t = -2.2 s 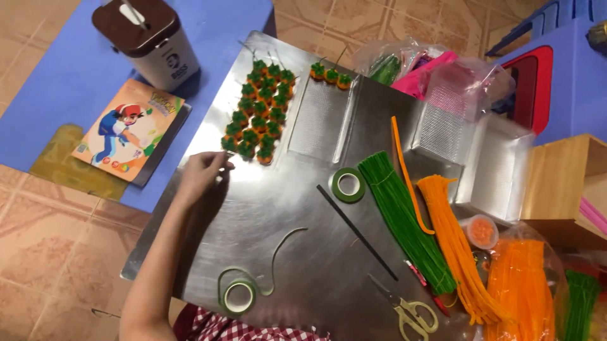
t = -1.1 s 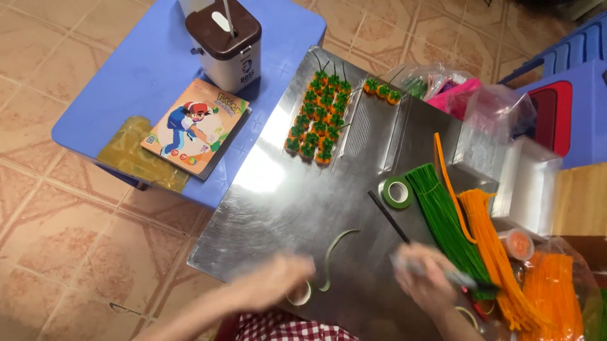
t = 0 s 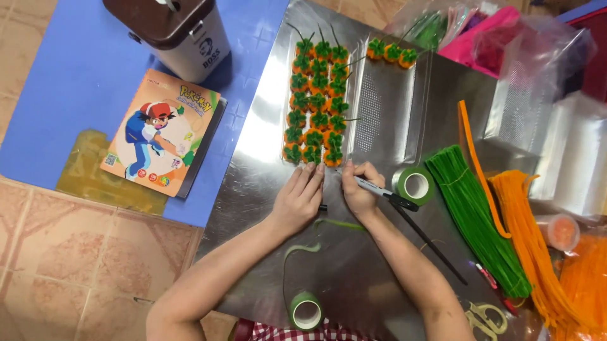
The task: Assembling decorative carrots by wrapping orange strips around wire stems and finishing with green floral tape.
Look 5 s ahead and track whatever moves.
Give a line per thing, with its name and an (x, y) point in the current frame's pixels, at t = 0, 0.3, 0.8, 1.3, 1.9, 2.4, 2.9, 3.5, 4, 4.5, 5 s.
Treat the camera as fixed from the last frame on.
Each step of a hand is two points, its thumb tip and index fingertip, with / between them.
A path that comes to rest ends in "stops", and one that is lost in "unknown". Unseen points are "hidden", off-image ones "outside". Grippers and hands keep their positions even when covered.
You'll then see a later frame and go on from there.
grey and black marker: (384, 192) (379, 193) (378, 196) (379, 196) (448, 256) (447, 248) (456, 300) (431, 320) (394, 317) outside outside
black marker cap: (322, 207) (324, 208) (325, 208) (324, 206) (344, 216) (367, 200) (365, 250) (359, 276) (351, 282) hidden hidden
left hand: (323, 180)/(323, 178) (322, 182)/(323, 179) (322, 182)/(322, 178) (319, 182)/(321, 176) (351, 200)/(337, 197) (381, 190)/(366, 182) (371, 257)/(366, 249) (360, 283)/(362, 272) (350, 284)/(351, 280) (321, 268)/(324, 250) unknown
right hand: (352, 160)/(354, 179) (347, 161)/(350, 180) (348, 162)/(351, 183) (353, 161)/(355, 182) (428, 210)/(399, 213) (447, 213)/(433, 201) (417, 272)/(421, 268) (400, 293)/(386, 293) (376, 290)/(371, 306) (514, 321)/(528, 308) outside

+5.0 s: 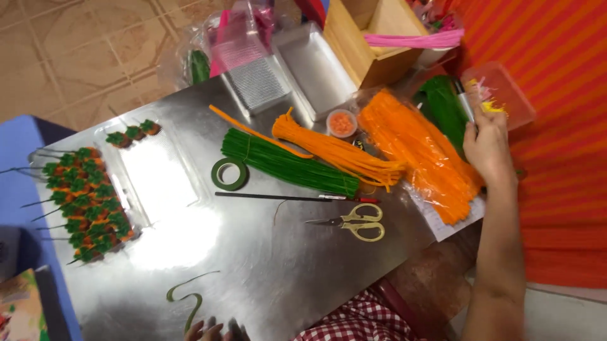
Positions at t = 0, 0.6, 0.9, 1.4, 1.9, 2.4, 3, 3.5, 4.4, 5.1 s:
grey and black marker: (466, 102) (418, 112) (421, 112) (426, 112) stops
orange pipe cleaner with hooked end: (258, 135) (258, 135) (258, 135) (258, 135) (266, 136) (233, 251) (237, 249) (266, 244) stops
orange pipe cleaner: hidden hidden hidden hidden hidden hidden hidden (340, 158) (328, 190) (328, 190)
right hand: (467, 122)/(475, 104) (424, 121)/(422, 112) (322, 221)/(310, 214) (304, 144)/(307, 141) (308, 165)/(309, 161) (290, 302)/(289, 296) (324, 229)/(322, 218) (382, 172)/(380, 165) (351, 278)/(341, 271) (349, 268)/(348, 268)

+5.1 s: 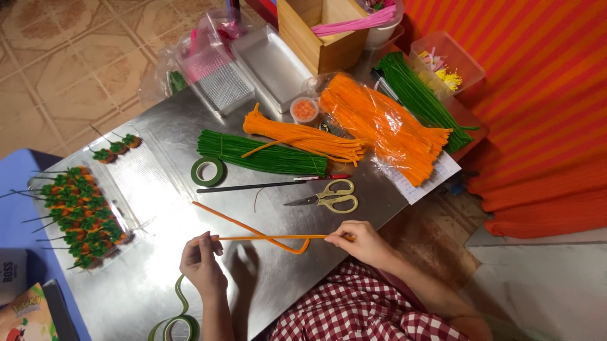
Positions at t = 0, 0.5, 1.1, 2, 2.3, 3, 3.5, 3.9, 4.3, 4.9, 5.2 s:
orange pipe cleaner with hooked end: (249, 228) (251, 231) (265, 235) (366, 83) (359, 106) stops
orange pipe cleaner: (280, 142) (280, 142) (280, 142) (280, 142) (280, 142) (258, 142) (257, 141) (272, 238) (201, 318) outside (249, 303)
orange pipe cleaner: (270, 238) (307, 204) (280, 147) (280, 147) (280, 147) (261, 145) (261, 142) (275, 204) (275, 265) (272, 273) (251, 313)
left hand: (203, 235)/(210, 235) (223, 225)/(219, 218) (242, 233)/(242, 232) (330, 274)/(338, 270) (424, 297)/(427, 272) (343, 278)/(335, 291) (265, 265)/(269, 277) (217, 280)/(206, 262) (209, 313)/(211, 300) outside (245, 316)/(245, 303)
right hand: (329, 240)/(329, 240) (346, 198)/(342, 197) (316, 169)/(315, 168) (387, 123)/(391, 120) (339, 50)/(348, 14) (266, 138)/(254, 137) (263, 135)/(260, 141) (230, 231)/(204, 243) (229, 309)/(216, 302) (280, 273)/(278, 266) (254, 317)/(249, 312)

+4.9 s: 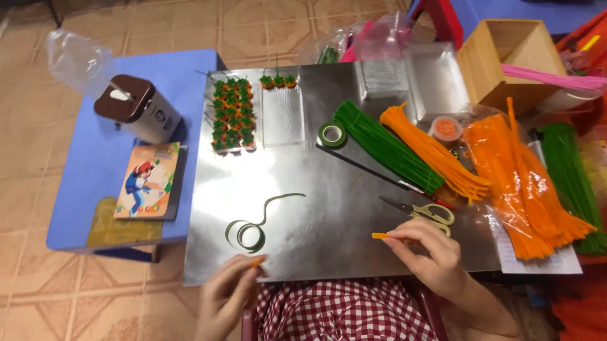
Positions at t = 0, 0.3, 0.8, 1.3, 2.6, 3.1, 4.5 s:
orange pipe cleaner: (256, 262) (323, 253) (330, 248) (338, 246) (295, 283) (291, 277) (274, 287)
orange pipe cleaner: (381, 236) (338, 257) (339, 247) (345, 245) (404, 267) (360, 276) (409, 278)
left hand: (256, 272)/(269, 257) (323, 258)/(326, 248) (330, 251)/(333, 252) (338, 249)/(341, 251) (348, 259)/(341, 273) (349, 284)/(343, 283) (324, 269)/(326, 269)
right hand: (385, 241)/(389, 234) (334, 263)/(333, 256) (339, 255)/(335, 247) (345, 253)/(338, 250) (348, 261)/(353, 259) (349, 269)/(364, 283) (336, 277)/(337, 274)

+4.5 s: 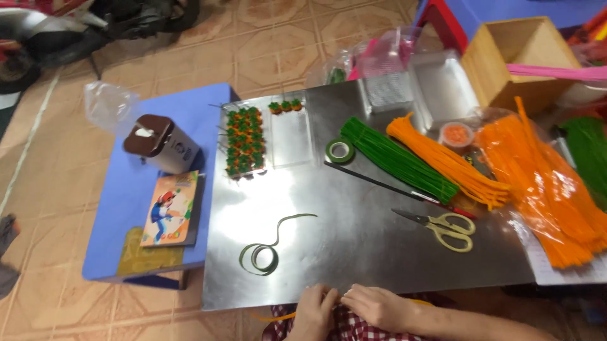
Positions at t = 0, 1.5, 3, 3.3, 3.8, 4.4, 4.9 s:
orange pipe cleaner: (283, 316) (213, 308) hidden hidden hidden hidden hidden
orange pipe cleaner: (419, 303) (327, 262) (336, 274) (317, 276) (316, 277) (322, 269) (323, 276)
orange pipe cleaner: hidden hidden hidden hidden (422, 99) (375, 269) (331, 273)
left hand: (333, 295)/(336, 296) (269, 292)/(269, 272) (324, 289)/(339, 274) (313, 280)/(324, 283) (315, 280)/(327, 273) (323, 274)/(324, 271) (329, 277)/(332, 274)
right hand: (343, 304)/(345, 301) (380, 260)/(373, 253) (386, 162)/(387, 166) (401, 122)/(401, 124) (431, 95)/(421, 82) (335, 271)/(331, 261) (336, 278)/(337, 273)

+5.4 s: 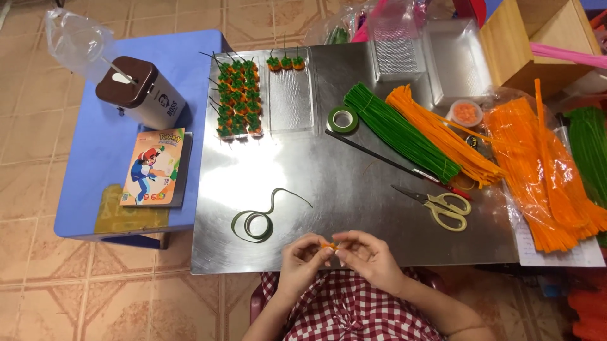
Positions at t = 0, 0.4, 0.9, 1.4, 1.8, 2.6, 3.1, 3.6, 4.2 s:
orange pipe cleaner: (325, 246) (331, 249) (336, 247) (285, 271) (282, 273) (287, 271) (292, 266) (283, 274) (289, 267)
orange pipe cleaner: (335, 246) (341, 249) (342, 246) (365, 283) (358, 255) (355, 259) (376, 275) (426, 273) (428, 279)
left hand: (333, 251)/(332, 248) (334, 252)/(334, 251) (337, 250)/(338, 249) (330, 249)/(334, 253) (332, 246)/(334, 254) (337, 254)/(343, 257) (345, 255)/(350, 257) (341, 260)/(344, 267) (326, 259)/(340, 252)
right hand: (339, 254)/(333, 237) (340, 255)/(333, 247) (343, 253)/(335, 246) (341, 258)/(335, 251) (341, 260)/(335, 253) (350, 264)/(359, 268) (355, 269)/(353, 268) (351, 267)/(363, 276) (347, 261)/(357, 267)

